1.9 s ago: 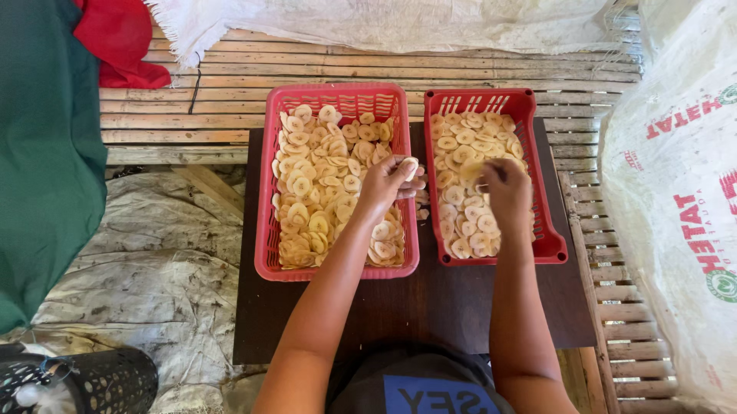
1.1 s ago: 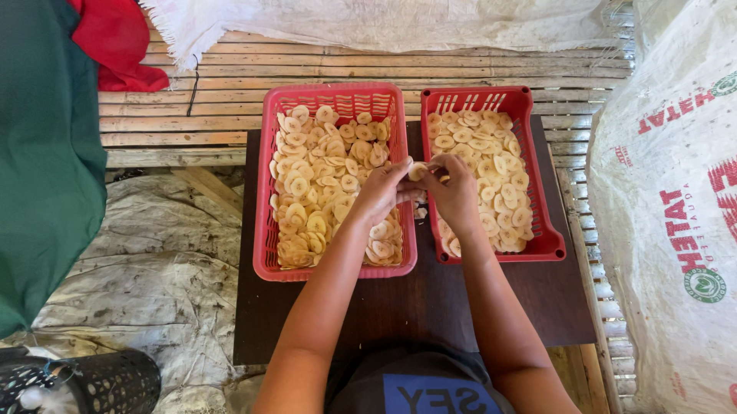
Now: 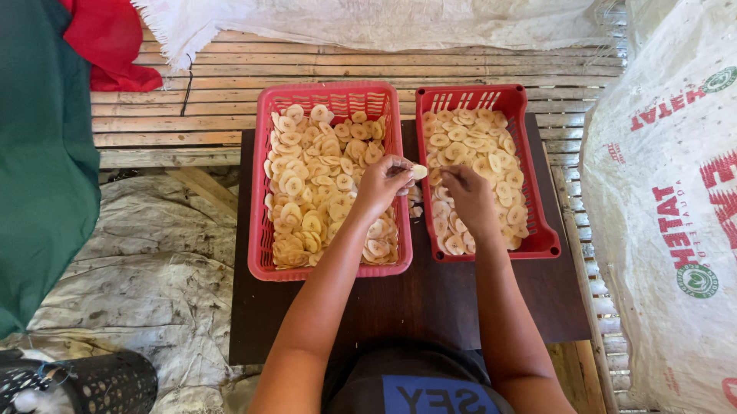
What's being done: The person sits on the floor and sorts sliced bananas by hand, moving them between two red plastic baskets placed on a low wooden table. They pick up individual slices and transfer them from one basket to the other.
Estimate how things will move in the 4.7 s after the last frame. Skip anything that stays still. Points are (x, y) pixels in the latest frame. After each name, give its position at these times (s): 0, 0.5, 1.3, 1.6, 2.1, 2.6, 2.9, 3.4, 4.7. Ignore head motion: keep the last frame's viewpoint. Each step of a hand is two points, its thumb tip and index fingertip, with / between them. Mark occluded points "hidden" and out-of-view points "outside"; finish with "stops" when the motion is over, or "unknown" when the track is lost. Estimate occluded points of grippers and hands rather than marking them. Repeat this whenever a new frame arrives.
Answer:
stack of banana slices: (417, 173) (424, 176) (424, 178) (438, 184) hidden hidden hidden hidden hidden
bunch of banana slices: hidden hidden hidden hidden hidden (328, 139) (330, 143) (313, 141) (419, 158)
left hand: (410, 172)/(411, 169) (419, 176)/(420, 168) (417, 179)/(418, 172) (427, 186)/(427, 180) (332, 152)/(331, 139) (333, 155)/(332, 154) (325, 152)/(322, 140) (305, 129)/(308, 130) (427, 171)/(427, 160)
right hand: (447, 175)/(442, 169) (434, 177)/(427, 175) (476, 174)/(479, 165) (443, 182)/(444, 174) (462, 177)/(462, 169) (443, 185)/(444, 179) (443, 186)/(443, 180) (443, 188)/(443, 180) (436, 177)/(444, 164)

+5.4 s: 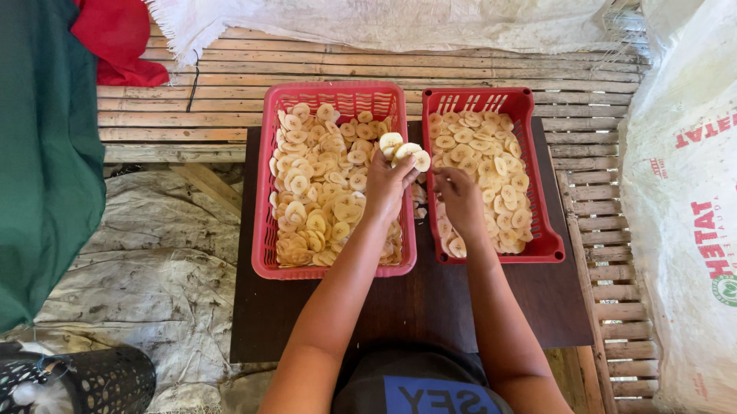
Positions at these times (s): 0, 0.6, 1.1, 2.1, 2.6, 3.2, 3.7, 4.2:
bunch of banana slices: (404, 152) (420, 156) (435, 161) (428, 159) (426, 160) (427, 166) (431, 165) (433, 167)
left hand: (410, 156)/(403, 145) (423, 165)/(424, 153) (428, 166)/(440, 167) (431, 170)/(433, 162) (430, 173)/(431, 162) (435, 178)/(431, 164) (429, 171)/(434, 165) (430, 168)/(440, 170)
right hand: (437, 175)/(433, 170) (488, 171)/(498, 155) (445, 178)/(456, 165) (439, 183)/(453, 162) (452, 176)/(454, 172) (451, 183)/(454, 174) (483, 182)/(489, 166) (452, 177)/(456, 174)

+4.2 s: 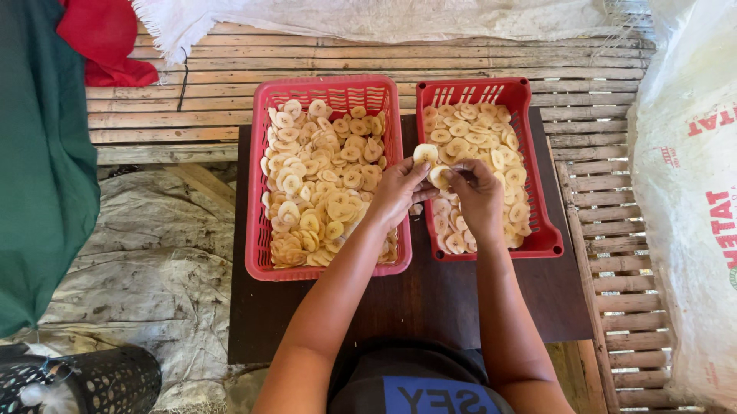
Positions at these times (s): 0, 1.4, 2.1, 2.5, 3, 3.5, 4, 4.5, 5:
bunch of banana slices: (428, 161) (428, 165) (430, 167) (430, 167) (432, 168) (435, 173) stops
banana slice: (440, 176) (484, 172) (472, 181) (473, 182) (476, 179) (477, 177) (482, 184) hidden hidden
left hand: (426, 163)/(436, 164) (428, 172)/(430, 161) (429, 171)/(432, 162) (430, 172)/(432, 163) (430, 173)/(433, 163) (430, 180)/(435, 164) stops
right hand: (448, 171)/(452, 169) (491, 174)/(493, 171) (479, 182)/(479, 176) (483, 183)/(486, 178) (482, 183)/(486, 171) (481, 185)/(478, 176) (478, 185)/(474, 170) (470, 191)/(474, 172) (474, 192)/(476, 176)

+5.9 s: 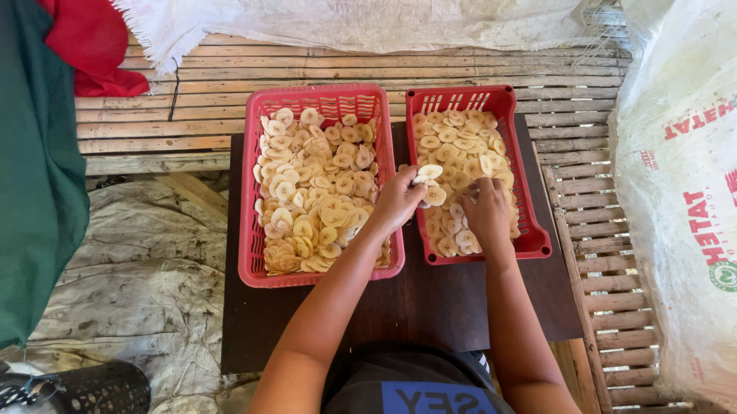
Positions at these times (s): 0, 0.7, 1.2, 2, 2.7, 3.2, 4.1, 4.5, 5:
left hand: (426, 185)/(429, 174) (427, 184)/(431, 171) (423, 180)/(426, 170) (429, 187)/(438, 178) (438, 188)/(432, 189) (434, 187)/(432, 182) (418, 171)/(423, 160) (348, 153)/(353, 129) (361, 167)/(359, 146)
right hand: (461, 197)/(474, 186) (472, 191)/(479, 188) (502, 177)/(508, 165) (439, 180)/(443, 169) (446, 183)/(439, 182) (458, 185)/(452, 183) (443, 170)/(442, 167) (462, 174)/(467, 163) (454, 179)/(452, 172)

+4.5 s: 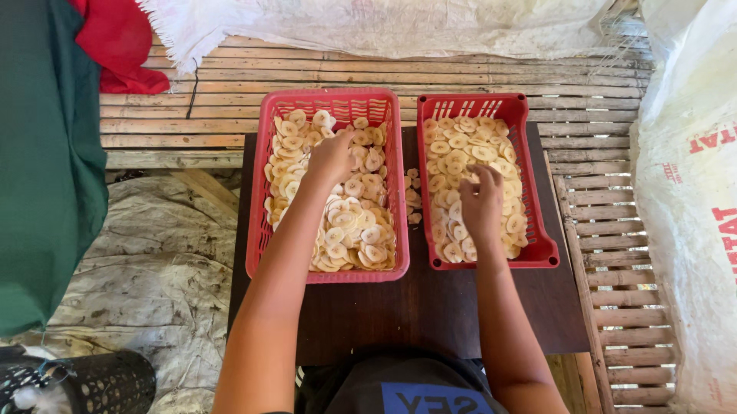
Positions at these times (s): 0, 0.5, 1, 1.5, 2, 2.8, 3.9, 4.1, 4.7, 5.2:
handful of banana slices: hidden (360, 155) (343, 140) (409, 174) (410, 180) (411, 188) (391, 164) (397, 167) (406, 165) (407, 164)
left hand: (352, 158)/(358, 133) (365, 171)/(364, 150) (344, 129)/(350, 123) (414, 168)/(422, 163) (417, 174)/(423, 170) (407, 168)/(423, 173) (378, 155)/(395, 150) (383, 156)/(402, 151) (390, 159)/(408, 148) (393, 161)/(408, 148)
right hand: (465, 180)/(470, 168) (457, 185)/(455, 177) (454, 186)/(452, 179) (424, 178)/(432, 163) (438, 179)/(440, 174) (428, 173)/(428, 163) (449, 176)/(452, 172) (479, 181)/(479, 176) (407, 184)/(417, 165) (413, 179)/(416, 171)

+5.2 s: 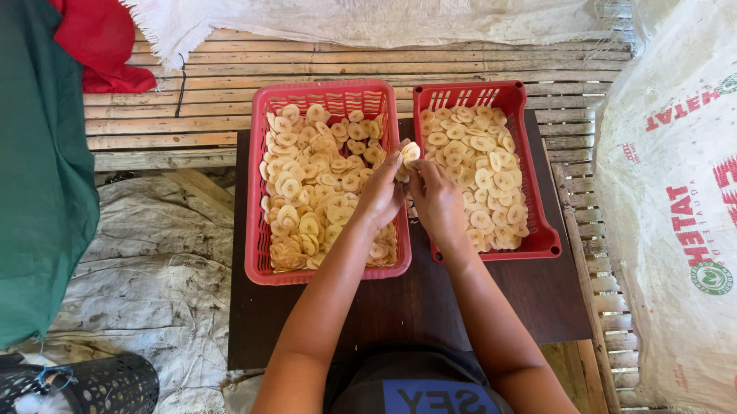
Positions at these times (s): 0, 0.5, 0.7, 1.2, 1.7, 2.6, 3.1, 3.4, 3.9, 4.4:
banana slice: hidden hidden hidden hidden hidden hidden hidden (419, 169) (433, 165) hidden
left hand: (394, 155)/(408, 141) (390, 155)/(403, 144) (395, 154)/(411, 145) (403, 160)/(418, 146) (400, 163)/(406, 150) (402, 160)/(416, 151) (404, 160)/(414, 156) (403, 164)/(415, 156) (404, 164)/(410, 156) (412, 171)/(405, 152)
right hand: (414, 173)/(417, 165) (492, 175)/(495, 157) (423, 182)/(426, 164) (415, 182)/(420, 160) (496, 182)/(512, 179) (425, 175)/(425, 166) (420, 179)/(420, 172) (431, 174)/(425, 171) (449, 165)/(441, 167) (424, 183)/(430, 172)

